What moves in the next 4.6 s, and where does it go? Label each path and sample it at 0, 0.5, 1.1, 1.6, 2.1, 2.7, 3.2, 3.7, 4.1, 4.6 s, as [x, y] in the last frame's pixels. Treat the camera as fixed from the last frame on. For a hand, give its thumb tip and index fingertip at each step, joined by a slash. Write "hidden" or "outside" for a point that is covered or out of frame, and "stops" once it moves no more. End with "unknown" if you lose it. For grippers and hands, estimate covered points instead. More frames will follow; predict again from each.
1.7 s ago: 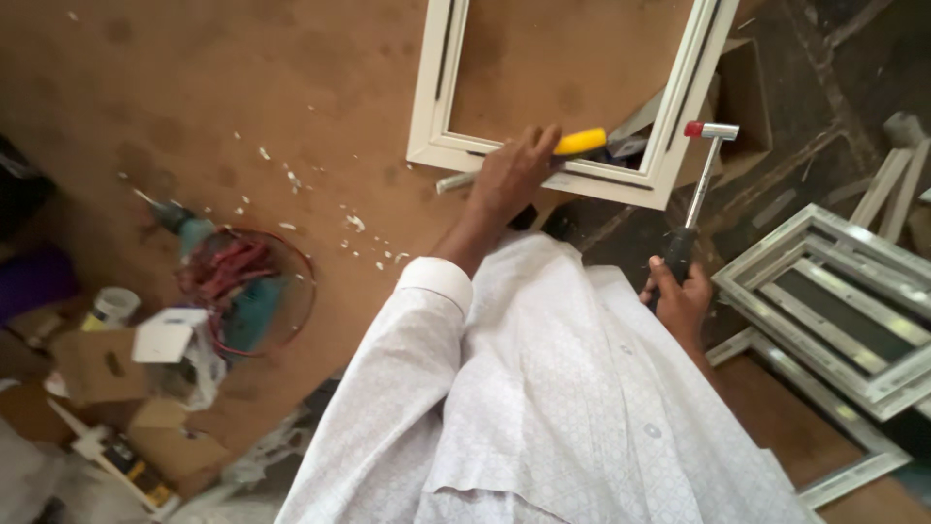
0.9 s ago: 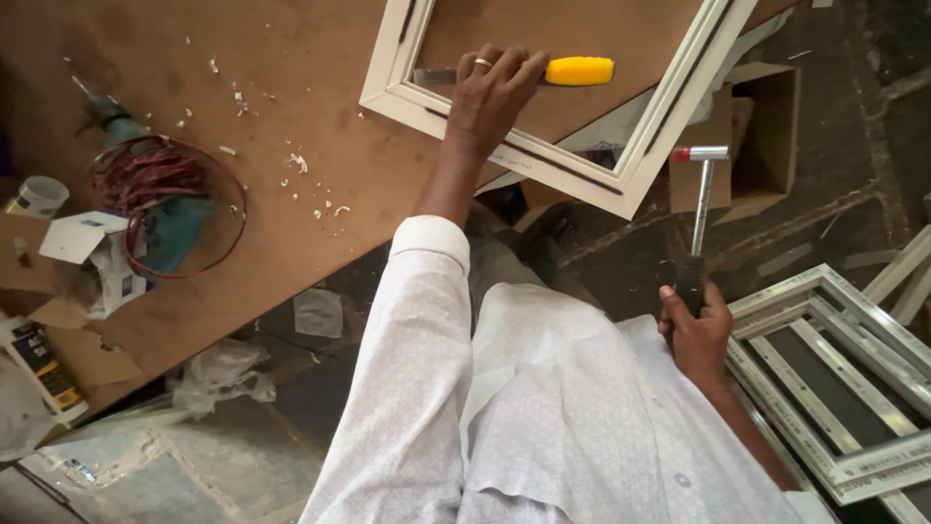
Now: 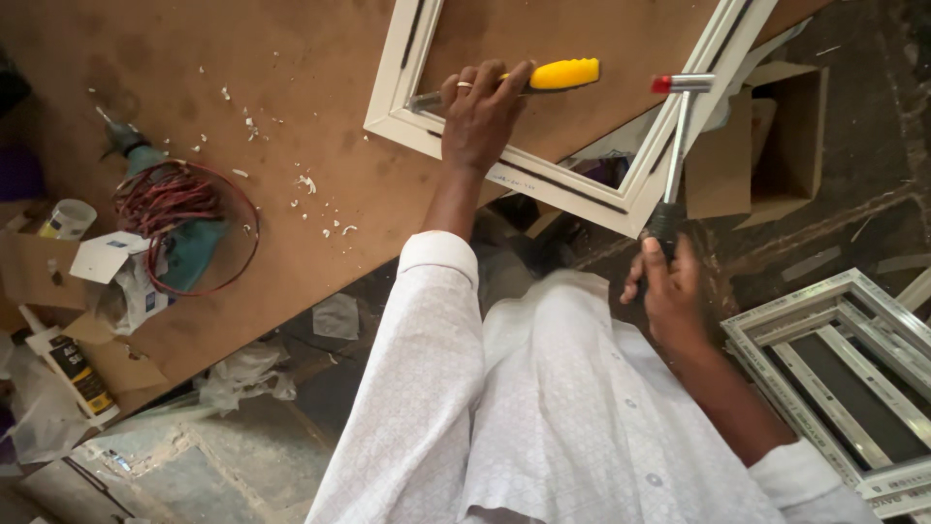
red-tipped mallet with black grip: [672, 186] [659, 176] [773, 158] [748, 157] [645, 196] [660, 177] [629, 154] [650, 149] [638, 152] [641, 148]
left hand: [522, 98]/[527, 61] [522, 104]/[533, 65] [521, 100]/[530, 61] [515, 97]/[526, 59] [516, 95]/[527, 51] [513, 95]/[521, 54] [514, 96]/[519, 53] [508, 94]/[513, 54] stops
right hand: [648, 242]/[644, 241] [642, 228]/[643, 232] [718, 209]/[705, 207] [700, 203]/[691, 205] [625, 240]/[626, 248] [634, 227]/[630, 228] [611, 212]/[612, 217] [628, 203]/[626, 199] [622, 205]/[618, 213] [627, 195]/[622, 202]

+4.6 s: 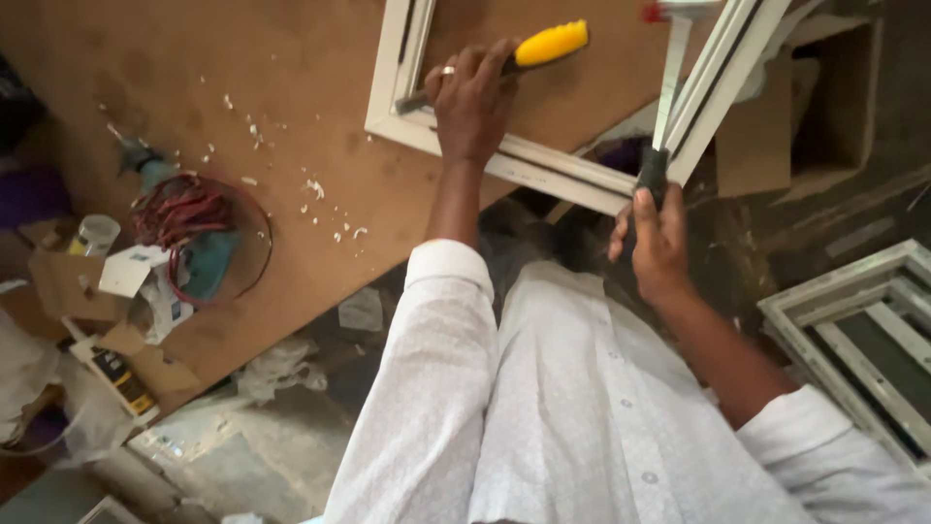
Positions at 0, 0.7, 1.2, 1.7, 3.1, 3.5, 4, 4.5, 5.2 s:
yellow-handled chisel: [499, 67] [494, 65] [491, 65] [470, 84] [489, 80] [487, 77] [488, 74] stops
red-tipped mallet with black grip: [662, 134] [635, 131] [655, 122] [668, 99] [658, 101] [656, 102] [672, 104] [667, 120] [624, 134]
left hand: [511, 83]/[512, 40] [508, 80]/[507, 42] [504, 82]/[501, 41] [484, 90]/[485, 61] [501, 93]/[505, 50] [500, 93]/[496, 50] [503, 91]/[491, 51] [502, 88]/[490, 51] [497, 81]/[483, 47]
right hand: [647, 187]/[642, 193] [627, 183]/[625, 194] [638, 178]/[638, 185] [636, 157]/[649, 158] [637, 155]/[642, 162] [637, 156]/[642, 161] [650, 162]/[646, 162] [640, 186]/[636, 187] [614, 187]/[616, 197]

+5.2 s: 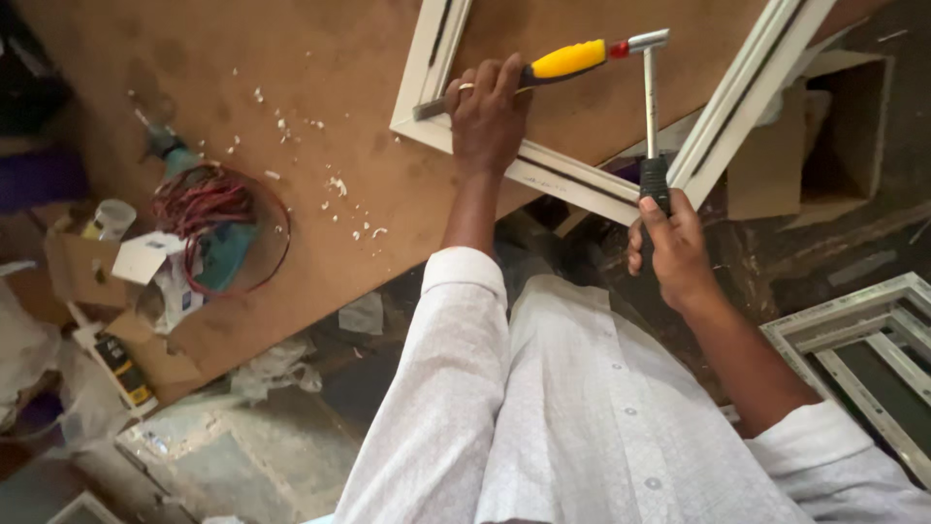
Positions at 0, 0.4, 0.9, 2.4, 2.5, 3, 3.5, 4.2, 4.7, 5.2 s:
yellow-handled chisel: [516, 79] [515, 79] [511, 79] [502, 77] [502, 77] [498, 78] stops
red-tipped mallet with black grip: [652, 148] [648, 143] [663, 141] [631, 132] [666, 118] [660, 132] [630, 128] [650, 136] [663, 124] [668, 132]
left hand: [528, 91]/[518, 56] [527, 94]/[513, 59] [523, 92]/[509, 57] [503, 96]/[496, 55] [509, 91]/[495, 56] [498, 93]/[494, 58] [495, 93]/[489, 57] [492, 94]/[487, 66] stops
right hand: [640, 200]/[640, 210] [636, 192]/[633, 202] [642, 194]/[640, 202] [624, 181]/[623, 193] [652, 168]/[645, 177] [644, 180]/[638, 190] [623, 180]/[622, 192] [635, 187]/[628, 198] [642, 178]/[640, 189] [636, 192]/[639, 197]

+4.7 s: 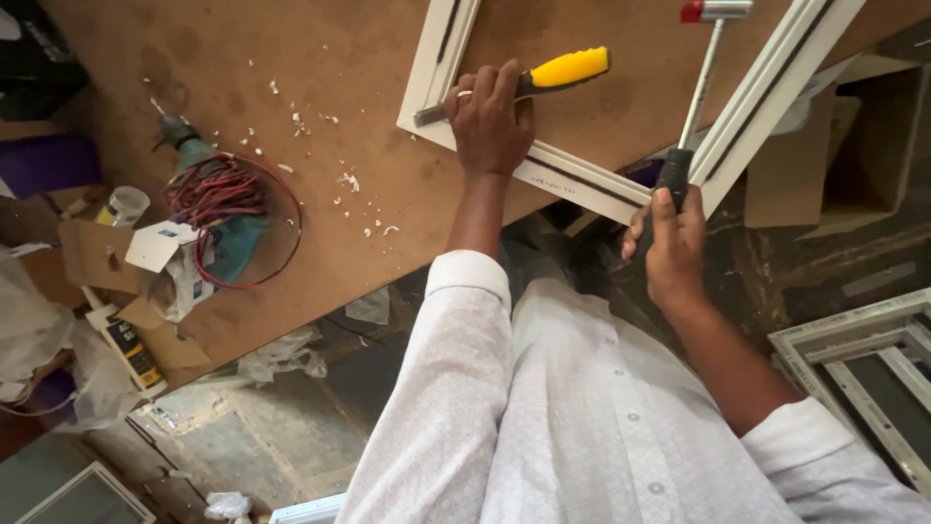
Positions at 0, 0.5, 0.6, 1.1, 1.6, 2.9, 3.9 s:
red-tipped mallet with black grip: [687, 134] [692, 143] [669, 146] [644, 146] [646, 163] [696, 145] [640, 162]
right hand: [662, 189]/[659, 200] [655, 204]/[658, 208] [639, 213]/[644, 211] [625, 207]/[627, 208] [633, 216]/[632, 217] [666, 202]/[668, 208] [626, 217]/[626, 225]

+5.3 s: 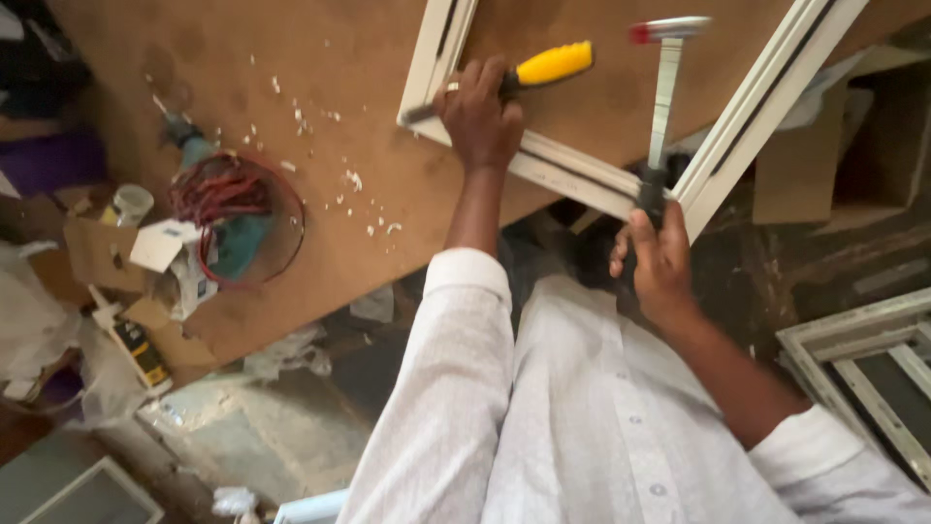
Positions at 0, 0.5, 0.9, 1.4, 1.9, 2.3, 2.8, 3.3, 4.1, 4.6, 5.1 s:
white rectangular window frame: [544, 164] [544, 164] [544, 164] [544, 164] [554, 167] [567, 185] [658, 229] outside [594, 239] [527, 180] [480, 79]
yellow-handled chisel: [503, 83] [505, 84] [499, 90] [259, 22] [246, 41] stops
red-tipped mallet with black grip: [656, 154] [746, 152] [706, 169] [399, 97] [318, 60] stops
left hand: [503, 103]/[504, 64] [505, 96]/[505, 61] [496, 98]/[490, 68] [277, 56]/[247, 32] [429, 106]/[408, 96] [432, 108]/[418, 87] [494, 164]/[504, 150] [780, 360]/[807, 285] [476, 194]/[455, 153] [407, 62]/[410, 53] unknown
right hand: [635, 210]/[634, 213] [679, 209]/[677, 209] [658, 224]/[666, 231] [416, 201]/[431, 154] [707, 233]/[692, 234] [734, 220]/[730, 202] [849, 284]/[853, 271] outside [803, 227]/[793, 205] [652, 276]/[657, 257] [558, 202]/[538, 211]

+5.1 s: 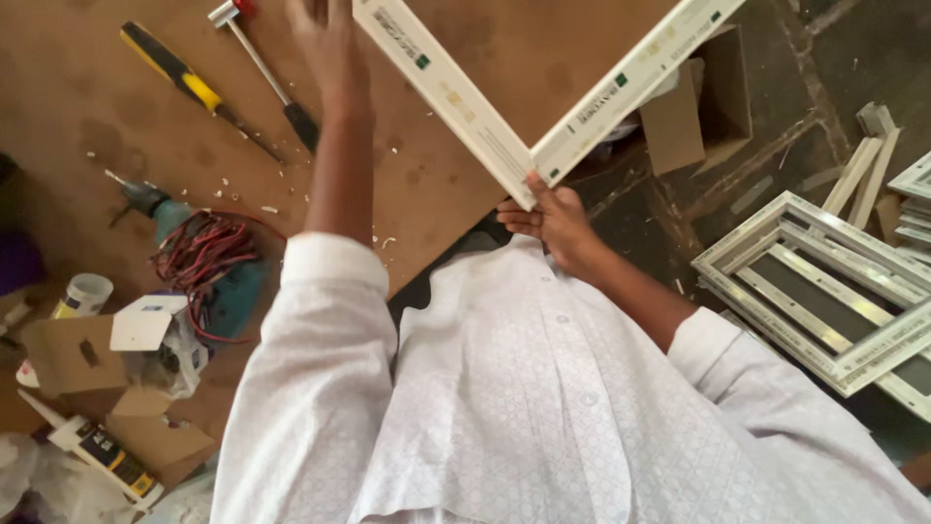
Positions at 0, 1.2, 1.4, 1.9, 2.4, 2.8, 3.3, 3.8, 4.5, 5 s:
white rectangular window frame: [444, 90] [364, 62] [359, 66] [353, 69] [353, 69] [353, 69] [390, 108] [381, 97] stops
yellow-handled chisel: [205, 96] [205, 96] [205, 96] [205, 96] [202, 86] [391, 82] [446, 169] [475, 117] [467, 54] [470, 48]
red-tipped mallet with black grip: [284, 99] [284, 99] [284, 99] [445, 125] [574, 154] [602, 98] outside outside outside outside
right hand: [536, 176]/[515, 192] [531, 122]/[528, 63] [494, 148]/[499, 99] [454, 148]/[446, 140] [564, 189]/[565, 167] [593, 134]/[595, 111] [640, 30]/[632, 8] outside outside outside

